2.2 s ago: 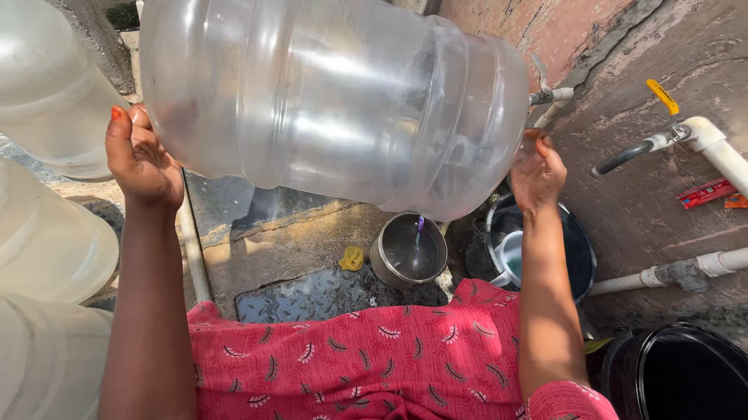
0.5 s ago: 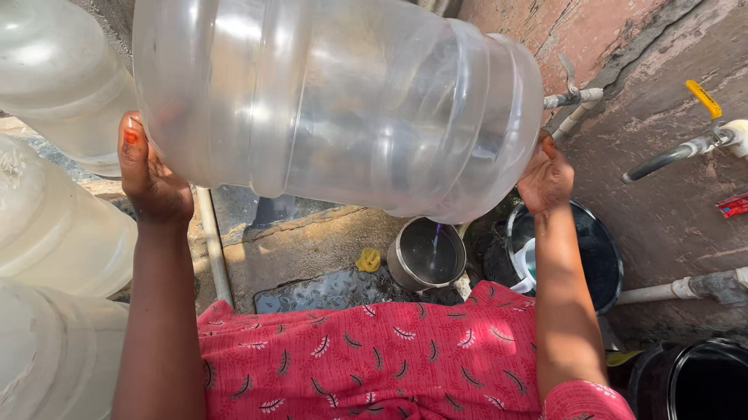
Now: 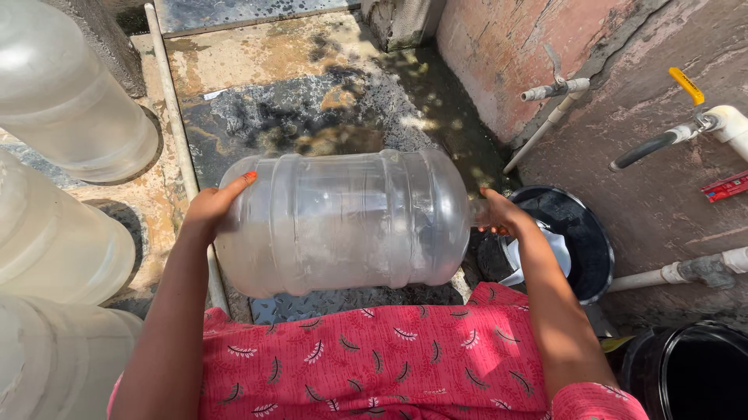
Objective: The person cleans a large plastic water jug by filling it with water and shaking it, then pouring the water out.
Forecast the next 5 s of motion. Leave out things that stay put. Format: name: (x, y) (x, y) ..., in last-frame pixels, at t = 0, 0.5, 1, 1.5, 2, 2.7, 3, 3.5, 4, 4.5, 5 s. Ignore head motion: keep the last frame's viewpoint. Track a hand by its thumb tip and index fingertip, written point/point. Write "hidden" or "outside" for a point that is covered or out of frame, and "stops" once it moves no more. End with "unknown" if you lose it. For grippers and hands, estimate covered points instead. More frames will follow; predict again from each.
large clear plastic water jug: (345, 222) (352, 98) (348, 214) (351, 128) (340, 156) (341, 220) (325, 87) (339, 217) (345, 81) (359, 220) (361, 134)
left hand: (250, 173)/(231, 194) (198, 156)/(188, 83) (260, 167)/(247, 187) (240, 143)/(212, 111) (210, 119)/(206, 105) (252, 161)/(231, 188) (111, 121)/(151, 116) (238, 165)/(234, 187) (149, 123)/(171, 101) (272, 174)/(249, 193) (212, 161)/(222, 116)
right hand: (482, 187)/(477, 217) (539, 139)/(524, 124) (485, 183)/(480, 216) (522, 151)/(504, 154) (497, 157)/(480, 169) (480, 195)/(474, 225) (530, 133)/(513, 125) (482, 195)/(472, 224) (551, 119)/(529, 107) (496, 172)/(487, 194) (522, 143)/(502, 142)

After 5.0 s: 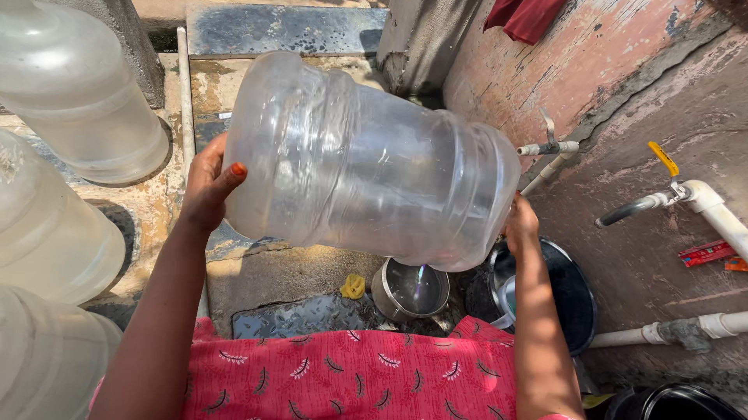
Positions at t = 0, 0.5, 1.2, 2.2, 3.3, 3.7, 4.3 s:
large clear plastic water jug: (372, 166) (363, 186) (354, 238) (339, 227) (443, 97) (448, 114) (475, 109)
left hand: (239, 173)/(250, 134) (249, 178)/(242, 166) (272, 191)/(256, 206) (256, 185)/(239, 189) (482, 60)/(464, 24) unknown
right hand: (517, 192)/(498, 190) (522, 191)/(502, 195) (489, 221)/(476, 240) (474, 212)/(459, 230) (408, 176)/(392, 165) stops

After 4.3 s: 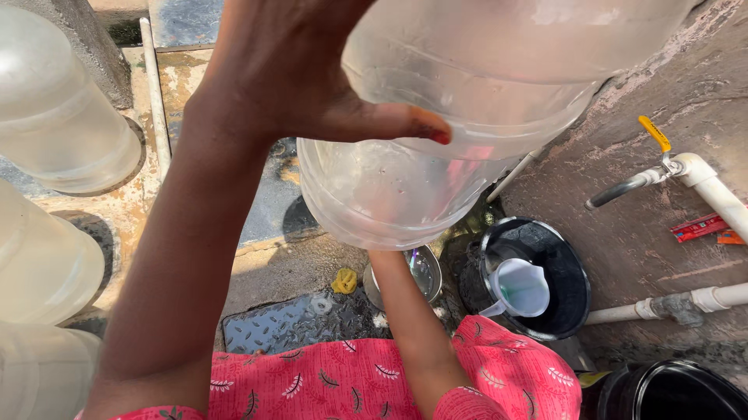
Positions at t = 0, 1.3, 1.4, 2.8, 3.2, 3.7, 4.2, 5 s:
large clear plastic water jug: (450, 99) (292, 85) (304, 91) (373, 33) outside outside (375, 33) (433, 67)
left hand: (348, 139)/(318, 1) (344, 180)/(315, 156) (344, 183)/(314, 160) (291, 169)/(308, 156) (290, 188)/(309, 177) (302, 190)/(319, 179) (286, 194)/(304, 182) (319, 182)/(336, 174)
right hand: (385, 172)/(368, 160) (340, 162)/(324, 152) (343, 163)/(328, 154) (288, 174)/(306, 137) (302, 142)/(321, 119) (316, 110)/(330, 90) (289, 163)/(296, 156) (339, 166)/(351, 150)

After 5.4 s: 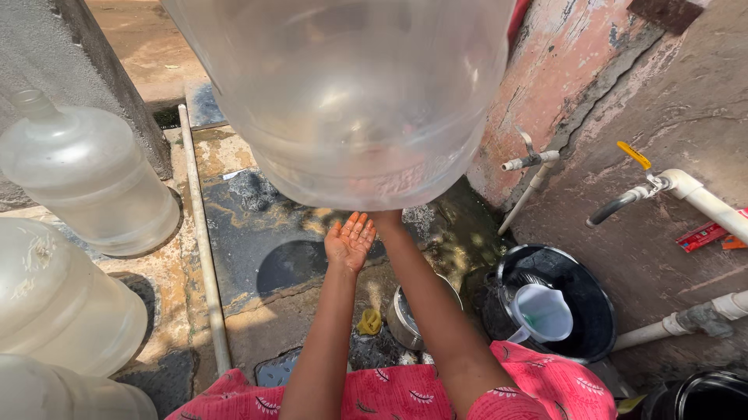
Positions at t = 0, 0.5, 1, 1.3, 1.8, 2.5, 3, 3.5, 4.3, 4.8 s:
large clear plastic water jug: (356, 82) (310, 97) (333, 112) (258, 121) (434, 129) (464, 153) (382, 170) (417, 181) (400, 168) (426, 157)
left hand: (338, 217)/(357, 209) (314, 221)/(334, 213) (220, 185)/(255, 172) (223, 190)/(256, 161) (259, 167)/(283, 149) (251, 188)/(276, 154) (262, 195)/(269, 163) (230, 189)/(255, 166) (242, 176)/(268, 155) (284, 176)/(305, 140)
right hand: (354, 181)/(367, 164) (324, 220)/(336, 199) (371, 233)/(373, 203) (383, 220)/(401, 193) (381, 230)/(390, 203) (385, 231)/(393, 202) (380, 224)/(395, 197) (372, 236)/(382, 206) (372, 236)/(377, 210) (385, 215)/(399, 191)

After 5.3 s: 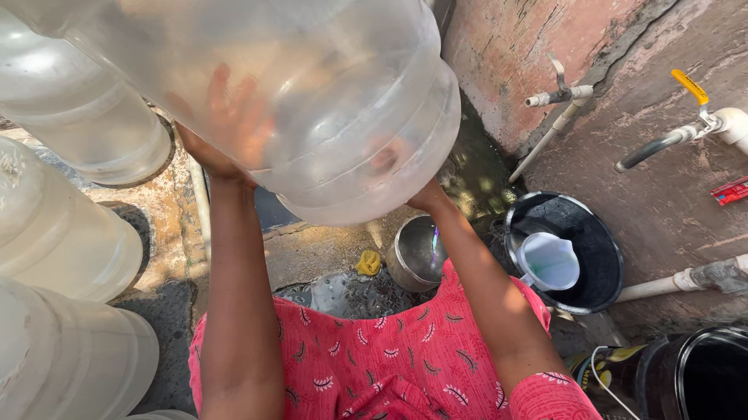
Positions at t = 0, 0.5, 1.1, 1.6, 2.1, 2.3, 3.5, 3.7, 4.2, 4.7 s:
large clear plastic water jug: (292, 87) (447, 80) (459, 86) (318, 81) (452, 78) (317, 86) (462, 72) (439, 76) (445, 76) (318, 85)
left hand: (169, 97)/(216, 57) (193, 71)/(247, 31) (306, 84)/(301, 38) (167, 81)/(180, 47) (173, 68)/(213, 24) (162, 87)/(175, 36) (234, 83)/(262, 23) (157, 76)/(192, 23) (247, 103)/(271, 40) (144, 109)/(172, 54)
right hand: (380, 168)/(390, 135) (386, 158)/(403, 123) (400, 146)/(428, 116) (379, 163)/(399, 127) (376, 161)/(398, 121) (364, 170)/(382, 128) (376, 155)/(402, 117) (372, 163)/(391, 123) (379, 148)/(407, 115) (371, 180)/(383, 143)

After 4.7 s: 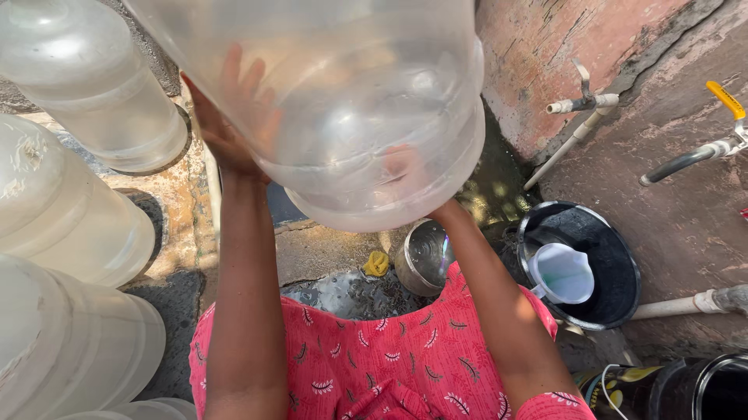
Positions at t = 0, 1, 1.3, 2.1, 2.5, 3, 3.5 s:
large clear plastic water jug: (339, 87) (305, 79) (467, 74) (492, 74) (279, 68) (502, 72) (409, 69)
left hand: (167, 106)/(197, 51) (160, 89)/(211, 62) (178, 65)/(251, 20) (297, 72)/(304, 28) (153, 71)/(213, 42) (228, 65)/(248, 16) (245, 71)/(273, 30)
right hand: (386, 184)/(401, 147) (382, 180)/(399, 145) (379, 171)/(400, 139) (407, 154)/(436, 133) (369, 178)/(387, 150) (382, 162)/(400, 134) (396, 156)/(415, 129)

